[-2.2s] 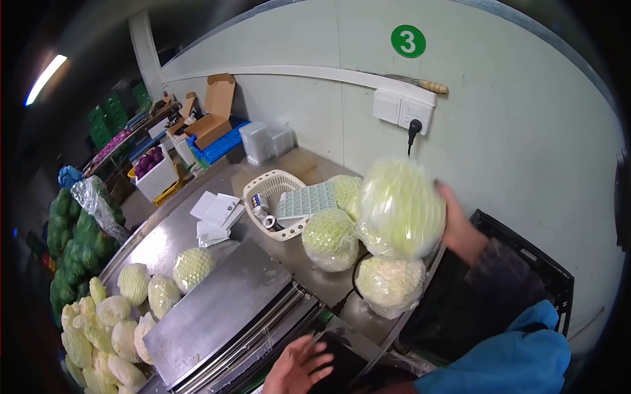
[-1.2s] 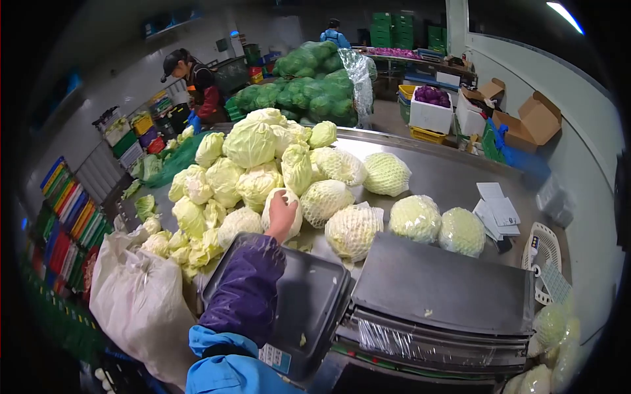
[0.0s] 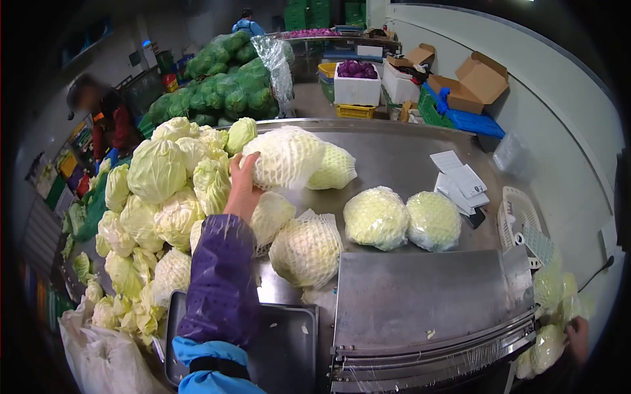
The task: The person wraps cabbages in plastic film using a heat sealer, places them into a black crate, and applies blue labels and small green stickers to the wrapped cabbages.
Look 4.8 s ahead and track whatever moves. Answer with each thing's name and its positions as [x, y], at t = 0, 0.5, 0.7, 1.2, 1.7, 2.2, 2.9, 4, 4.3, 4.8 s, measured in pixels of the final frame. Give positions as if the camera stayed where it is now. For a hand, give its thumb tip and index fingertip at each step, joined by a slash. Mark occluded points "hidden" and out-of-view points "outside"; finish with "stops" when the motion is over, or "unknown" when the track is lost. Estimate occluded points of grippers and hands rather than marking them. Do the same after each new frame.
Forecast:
cabbage in white foam net: [284, 158] [464, 297] [469, 301] [472, 304] [472, 304] [478, 313] outside outside hidden outside
clear plastic film: [424, 366] [424, 366] [424, 366] [429, 350] [523, 281] [439, 312] [426, 346] stops
left hand: [258, 155]/[245, 154] [453, 314]/[424, 285] [409, 364]/[410, 343] [372, 376]/[391, 367] [575, 313]/[568, 312] [454, 345]/[449, 276] outside outside unknown
right hand: [566, 329]/[568, 323] [506, 284]/[493, 271] [516, 298]/[511, 282] [500, 345]/[499, 342] unknown

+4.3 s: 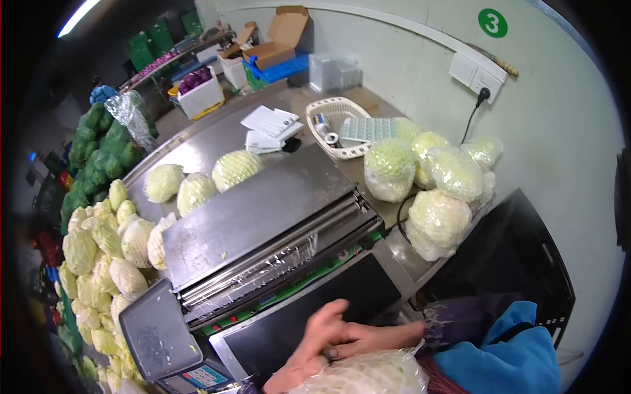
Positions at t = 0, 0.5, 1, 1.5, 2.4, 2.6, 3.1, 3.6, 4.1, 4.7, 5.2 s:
cabbage in white foam net: [365, 376] [307, 307] [209, 148] [221, 168] stops
cabbage in white foam net: [128, 279] [128, 279] [128, 279] [123, 276] [123, 276] [121, 277] [85, 253] [213, 219] [225, 217] stops
clear plastic film: [276, 268] [276, 268] [276, 268] [276, 268] [276, 268] [276, 268] [276, 268] [276, 268] [274, 266] [245, 267] [267, 236]
left hand: [333, 360]/[343, 319] [258, 319]/[306, 306] [121, 277]/[118, 275] [137, 269]/[110, 265] [135, 285]/[113, 279] [132, 285]/[112, 280] [99, 276]/[70, 258] [183, 238]/[188, 227] [194, 311]/[200, 294] [106, 289]/[108, 293] [217, 233]/[201, 204]
right hand: [330, 355]/[328, 362] [358, 287]/[327, 253] [229, 126]/[230, 131] [242, 140]/[254, 140] [120, 278]/[137, 276] [117, 279]/[132, 274] [96, 243]/[102, 237] [234, 170]/[230, 186] [330, 229]/[316, 222] [346, 144]/[331, 154] [270, 218]/[259, 181]

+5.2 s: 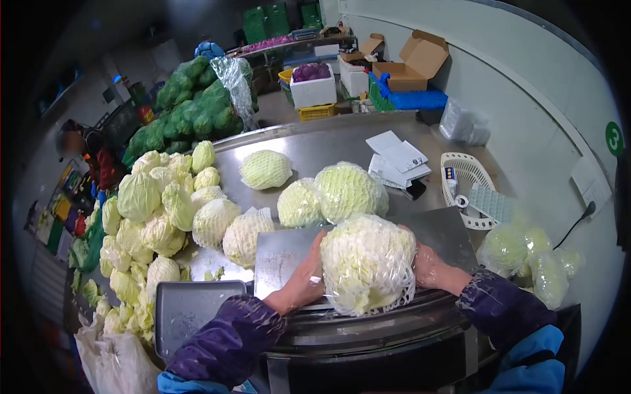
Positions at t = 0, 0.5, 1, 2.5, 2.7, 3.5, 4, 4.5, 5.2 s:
cabbage in white foam net: [368, 264] [381, 391] outside outside outside [301, 232] [267, 191] [261, 193] [261, 193]
cabbage in white foam net: [216, 223] [216, 223] [216, 223] [216, 223] [216, 223] [219, 217] [208, 227] [199, 249] [249, 267]
clear plastic film: [368, 276] [366, 352] [353, 329] stops
left hand: [338, 270]/[334, 234] outside/[366, 364] outside outside/[421, 379] outside [221, 233]/[208, 199] [213, 242]/[194, 218] [194, 250]/[180, 234] [219, 261]/[239, 248]
right hand: [394, 271]/[398, 229] outside/[416, 348] [447, 390]/outside outside/[421, 393] outside/[401, 386] [339, 202]/[311, 204] [277, 169]/[283, 180] [209, 225]/[220, 225] [279, 246]/[296, 231]

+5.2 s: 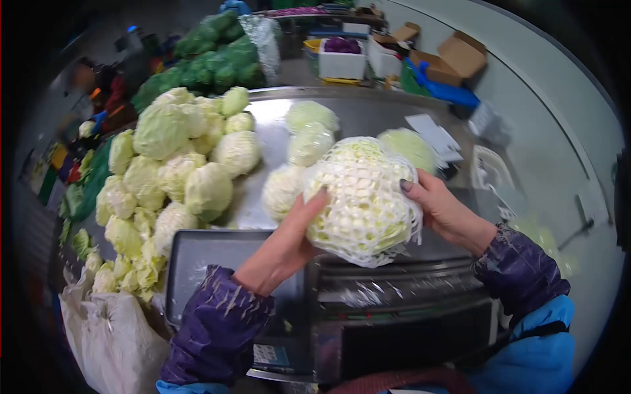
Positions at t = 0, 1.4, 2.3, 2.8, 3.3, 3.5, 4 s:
cabbage in white foam net: [362, 202] [452, 222] [437, 348] [450, 367] [433, 381] [425, 378] outside
clear plastic film: [394, 293] [420, 173] [398, 308] [407, 273] stops
left hand: [324, 192]/[329, 185] [379, 131]/[393, 122] [405, 369]/[408, 359] [382, 373]/[385, 379] [367, 389]/outside [401, 378]/[405, 374] [467, 372]/[475, 347]
right hand: [402, 182]/[393, 176] [505, 153]/[498, 147] [467, 355]/[452, 352] [484, 343]/[475, 349] [474, 356]/[472, 362] [437, 371]/[433, 372] [483, 368]/[474, 348]

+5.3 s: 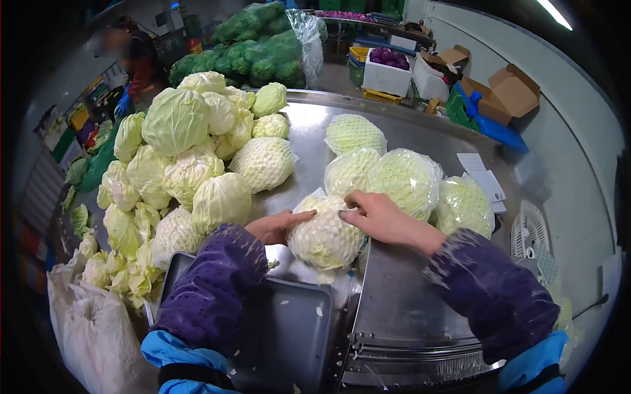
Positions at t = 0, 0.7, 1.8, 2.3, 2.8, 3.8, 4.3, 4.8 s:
cabbage in white foam net: [324, 232] [292, 196] [485, 312] [485, 312] [482, 310] outside outside outside
clear plastic film: [419, 372] [419, 372] [447, 359] [588, 306] [443, 308] [439, 342] stops
left hand: [315, 215]/[312, 218] [266, 182]/[272, 175] [389, 369]/[404, 360] unknown
right hand: [346, 213]/[352, 204] [341, 139]/[344, 139] [505, 355]/[506, 351] unknown

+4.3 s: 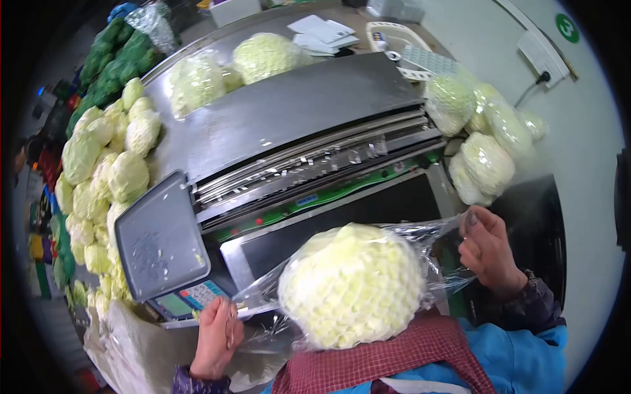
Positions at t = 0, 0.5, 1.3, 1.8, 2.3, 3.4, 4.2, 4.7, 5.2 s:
cabbage in white foam net: [352, 286] [360, 286] [540, 247] [535, 224] stops
cabbage in white foam net: [117, 216] [117, 216] [117, 216] [117, 216] [117, 216] [103, 230] [289, 102] stops
clear plastic film: [315, 165] [315, 165] [315, 165] [315, 165] [315, 165] [315, 165] [315, 165] [302, 174] [296, 41]
left hand: [227, 297]/[231, 310] [341, 290]/[341, 289] [519, 233]/[513, 223] [449, 218]/[448, 217] [106, 240]/[108, 236] [92, 246]/[101, 238] [242, 132]/[252, 133] [226, 192]/[233, 183] [183, 14]/[193, 2]
right hand: [469, 214]/[465, 233] [374, 286]/[372, 290] [548, 251]/[536, 232] [545, 223]/[537, 223] [550, 139]/[545, 136] [228, 140]/[238, 146] [323, 69]/[327, 67] [380, 138]/[376, 132] outside

